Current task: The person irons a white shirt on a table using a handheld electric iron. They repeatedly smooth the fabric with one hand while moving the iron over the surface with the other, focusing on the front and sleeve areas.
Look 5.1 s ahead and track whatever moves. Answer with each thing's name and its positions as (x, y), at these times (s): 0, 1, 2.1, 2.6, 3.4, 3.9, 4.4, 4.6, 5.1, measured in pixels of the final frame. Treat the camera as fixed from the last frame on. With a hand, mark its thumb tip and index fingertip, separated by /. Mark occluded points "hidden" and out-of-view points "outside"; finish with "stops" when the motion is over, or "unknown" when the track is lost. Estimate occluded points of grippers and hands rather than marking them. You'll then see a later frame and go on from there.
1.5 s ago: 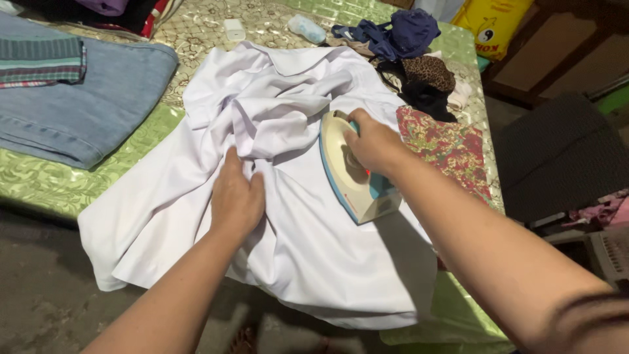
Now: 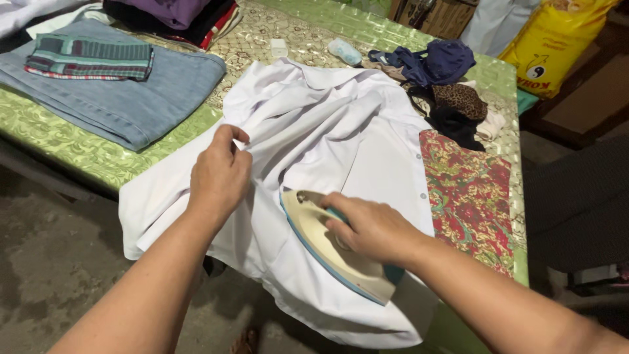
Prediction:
cream and blue electric iron: (339, 246) (385, 194) (347, 194) (322, 221) (375, 203) (384, 212) (397, 161) (374, 186) (355, 162)
white button-up shirt: (290, 192) (292, 185) (282, 176) (273, 174) (272, 175) (280, 175) (283, 177) (280, 176) (277, 178)
left hand: (241, 153)/(241, 139) (289, 154)/(294, 146) (271, 135)/(269, 132) (270, 136)/(268, 134) (267, 139)/(267, 135) (266, 140)/(265, 134) (264, 141)/(264, 135) stops
right hand: (327, 225)/(322, 204) (383, 157)/(391, 148) (343, 158)/(356, 148) (318, 186)/(332, 176) (372, 166)/(390, 158) (383, 174)/(397, 174) (395, 126)/(406, 118) (369, 148)/(385, 139) (350, 129)/(361, 121)

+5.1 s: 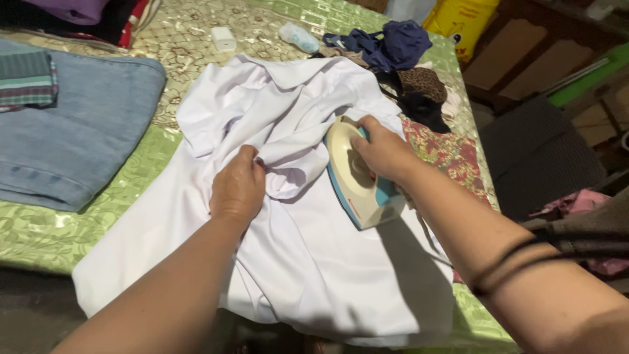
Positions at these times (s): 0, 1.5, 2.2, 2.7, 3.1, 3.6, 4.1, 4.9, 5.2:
cream and blue electric iron: (361, 174) (476, 154) (464, 179) (464, 179) (464, 179) (464, 179) (468, 175) (433, 190) (363, 243)
white button-up shirt: (283, 205) (298, 199) (295, 198) (300, 184) (292, 196) (284, 195) (291, 198) (287, 213) (275, 202)
left hand: (257, 164)/(256, 154) (236, 124)/(249, 118) (231, 90)/(253, 104) (280, 91)/(237, 45) (273, 193)/(268, 134) (267, 229)/(272, 202) (264, 229)/(267, 203) (248, 215)/(224, 206) (244, 176)/(218, 169)
right hand: (357, 142)/(362, 130) (451, 160)/(446, 141) (371, 151)/(378, 145) (362, 103)/(374, 83) (402, 212)/(422, 198) (426, 204)/(412, 199) (448, 214)/(456, 189) (444, 160)/(441, 145) (361, 204)/(358, 197)

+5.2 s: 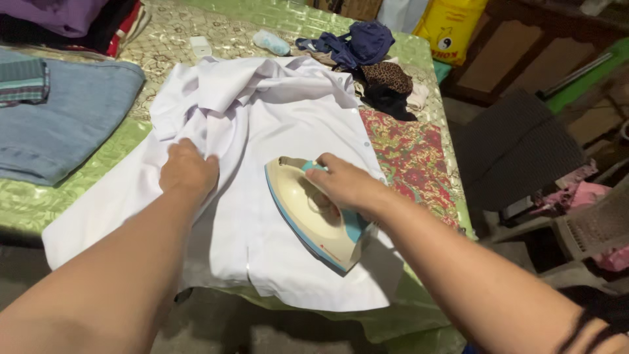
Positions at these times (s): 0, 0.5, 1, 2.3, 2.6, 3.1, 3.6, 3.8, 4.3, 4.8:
cream and blue electric iron: (316, 211) (295, 154) (281, 180) (353, 213) (350, 154) (351, 199) (346, 194) (340, 187) (320, 170) (347, 175)
white button-up shirt: (246, 182) (232, 181) (219, 172) (230, 178) (229, 179) (224, 181) (233, 178) (232, 177) (233, 176) (239, 171)
left hand: (215, 156)/(192, 151) (184, 144)/(179, 148) (194, 154)/(191, 157) (209, 161)/(196, 170) (206, 161)/(192, 171) (213, 169)/(191, 177) (217, 169)/(195, 178) stops
right hand: (308, 172)/(314, 170) (286, 115)/(298, 123) (276, 138)/(292, 140) (355, 170)/(367, 180) (352, 114)/(357, 133) (359, 156)/(359, 174) (358, 151)/(349, 166) (353, 140)/(349, 153) (347, 114)/(344, 125) (384, 130)/(376, 139)

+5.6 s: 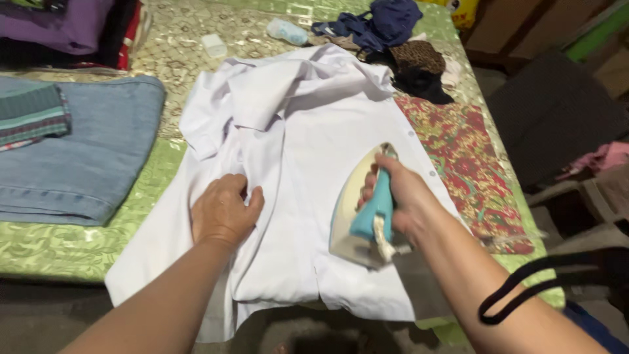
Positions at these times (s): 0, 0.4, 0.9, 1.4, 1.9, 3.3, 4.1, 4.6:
cream and blue electric iron: (366, 209) (381, 136) (376, 224) (333, 172) (329, 183) (430, 195) (487, 124) (487, 124)
white button-up shirt: (285, 187) (284, 192) (283, 189) (279, 190) (272, 196) (289, 191) (308, 183) (304, 173)
left hand: (259, 191)/(244, 198) (253, 189)/(241, 196) (252, 187)/(243, 194) (251, 188)/(242, 193) (248, 187)/(242, 191) (262, 168)/(240, 173) (244, 128)/(229, 128) (235, 91)/(226, 89)
right hand: (382, 155)/(379, 168) (392, 83)/(388, 96) (369, 184)/(362, 202) (318, 133)/(335, 138) (320, 145)/(341, 135) (418, 166)/(425, 163) (415, 148)/(416, 126) (376, 102)/(378, 85)

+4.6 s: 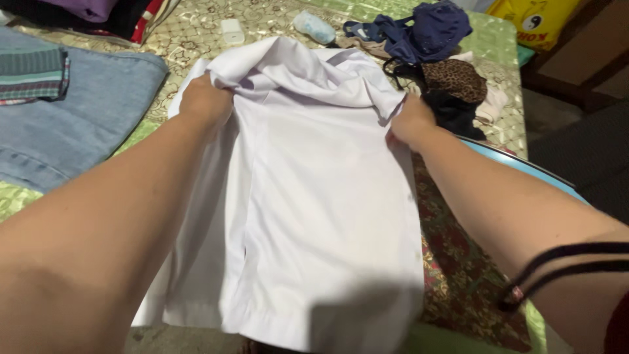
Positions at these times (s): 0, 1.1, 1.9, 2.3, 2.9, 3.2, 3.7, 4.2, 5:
cream and blue electric iron: (511, 169) (511, 169) (516, 184) (395, 263) (403, 241) (406, 290) (340, 259) (410, 274) (381, 264)
white button-up shirt: (295, 192) (266, 183) (239, 185) (230, 183) (234, 179) (231, 180) (245, 179) (243, 177) (237, 180)
left hand: (230, 91)/(222, 86) (284, 241)/(279, 202) (282, 289)/(305, 270) (264, 291)/(284, 248) (258, 250)/(266, 214) (257, 252)/(265, 217) (258, 247)/(267, 217) (253, 242)/(264, 216) (254, 246)/(262, 219)
right hand: (395, 124)/(402, 105) (441, 221)/(452, 218) (490, 208)/(502, 197) (404, 205)/(428, 195) (412, 185)/(428, 192) (426, 234)/(441, 239) (392, 182)/(380, 198) (476, 208)/(460, 222) (398, 200)/(414, 201)

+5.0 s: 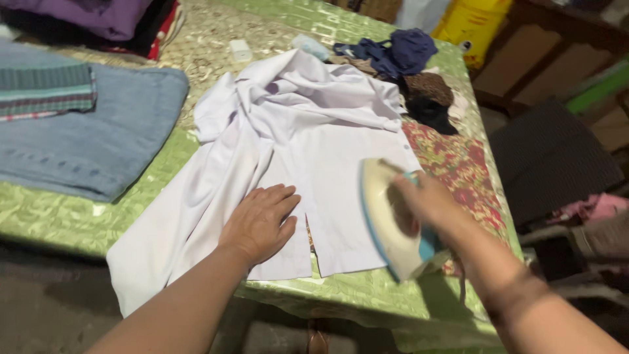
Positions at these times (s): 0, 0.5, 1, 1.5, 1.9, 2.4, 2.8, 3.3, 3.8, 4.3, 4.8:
cream and blue electric iron: (398, 218) (336, 168) (332, 169) (357, 264) (359, 178) (387, 203) (368, 165) (413, 212) (379, 200) (377, 164) (381, 207)
left hand: (293, 219)/(295, 198) (292, 216)/(295, 197) (286, 212)/(290, 198) (282, 212)/(288, 199) (298, 222)/(305, 199) (299, 221)/(305, 202) (325, 200)/(325, 185) (346, 203)/(335, 172) (318, 221)/(313, 191) (305, 227)/(305, 198) (303, 225)/(304, 199)
right hand: (399, 177)/(408, 180) (324, 124)/(333, 131) (321, 128)/(332, 133) (356, 234)/(369, 222) (356, 136)/(370, 144) (384, 165)/(395, 173) (362, 124)/(373, 130) (417, 179)/(426, 185) (382, 154)/(378, 169) (396, 112)/(389, 127) (411, 152)/(403, 164)

